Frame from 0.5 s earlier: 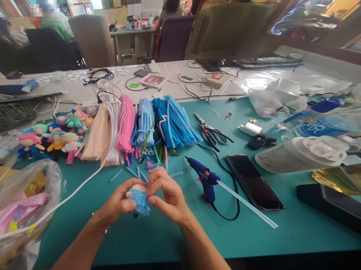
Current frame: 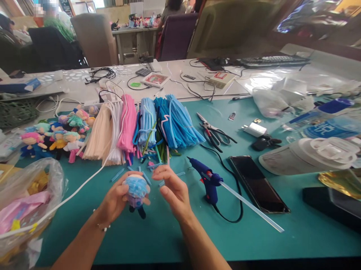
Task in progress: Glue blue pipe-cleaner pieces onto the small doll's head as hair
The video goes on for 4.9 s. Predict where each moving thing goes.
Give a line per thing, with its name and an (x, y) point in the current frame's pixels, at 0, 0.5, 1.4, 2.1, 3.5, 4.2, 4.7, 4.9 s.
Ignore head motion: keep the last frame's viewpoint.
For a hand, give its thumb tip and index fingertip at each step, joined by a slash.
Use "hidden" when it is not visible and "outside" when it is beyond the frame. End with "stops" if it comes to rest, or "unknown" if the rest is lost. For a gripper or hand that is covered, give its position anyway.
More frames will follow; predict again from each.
small doll with blue hair: (136, 191) (137, 193) (136, 181) (132, 173) (106, 189) (112, 184) (123, 188) (124, 187)
left hand: (131, 185)/(142, 176) (135, 186)/(144, 177) (138, 182)/(143, 170) (129, 171)/(133, 168) (113, 194)/(112, 188) (116, 189)/(116, 174) (127, 195)/(131, 182) (126, 192)/(130, 185)
right hand: (160, 188)/(151, 182) (154, 189)/(147, 181) (134, 187)/(137, 168) (142, 183)/(142, 173) (170, 164)/(167, 162) (151, 167)/(146, 169) (141, 177)/(139, 181) (143, 177)/(140, 181)

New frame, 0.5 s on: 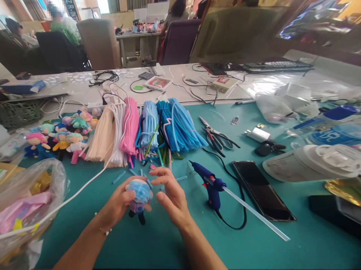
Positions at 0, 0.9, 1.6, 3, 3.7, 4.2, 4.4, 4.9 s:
small doll with blue hair: (138, 196) (138, 184) (134, 176) (108, 191) (113, 186) (124, 191) (126, 190) (121, 189)
short blue pipe-cleaner piece: hidden hidden hidden hidden hidden (138, 178) (138, 178) (146, 192)
left hand: (137, 189)/(146, 180) (140, 185)/(144, 173) (131, 173)/(135, 170) (115, 197)/(114, 191) (117, 191)/(117, 176) (128, 198)/(132, 185) (128, 195)/(131, 188) (124, 196)/(129, 185)
right hand: (157, 193)/(149, 185) (135, 190)/(139, 170) (144, 186)/(143, 176) (172, 168)/(169, 166) (152, 170)/(148, 172) (142, 180)/(140, 184) (144, 180)/(142, 184) (146, 181)/(145, 185)

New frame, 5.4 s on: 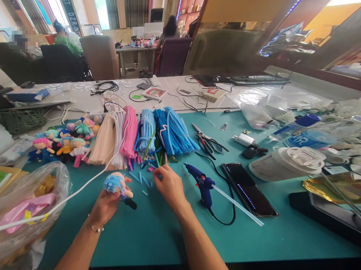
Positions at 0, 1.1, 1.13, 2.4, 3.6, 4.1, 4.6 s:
small doll with blue hair: (117, 186) (120, 190) (120, 190) hidden (124, 200) (127, 202) (127, 193)
short blue pipe-cleaner piece: (145, 193) hidden hidden (134, 192) (135, 198) (134, 196) (145, 187)
left hand: (118, 189)/(123, 183) (126, 191)/(126, 187) (127, 191)/(125, 188) unknown
right hand: (156, 175)/(151, 174) (150, 184)/(147, 187) (150, 184)/(147, 187) (137, 192)/(136, 193) (140, 194)/(140, 199) (139, 196)/(138, 202) (144, 184)/(146, 190)

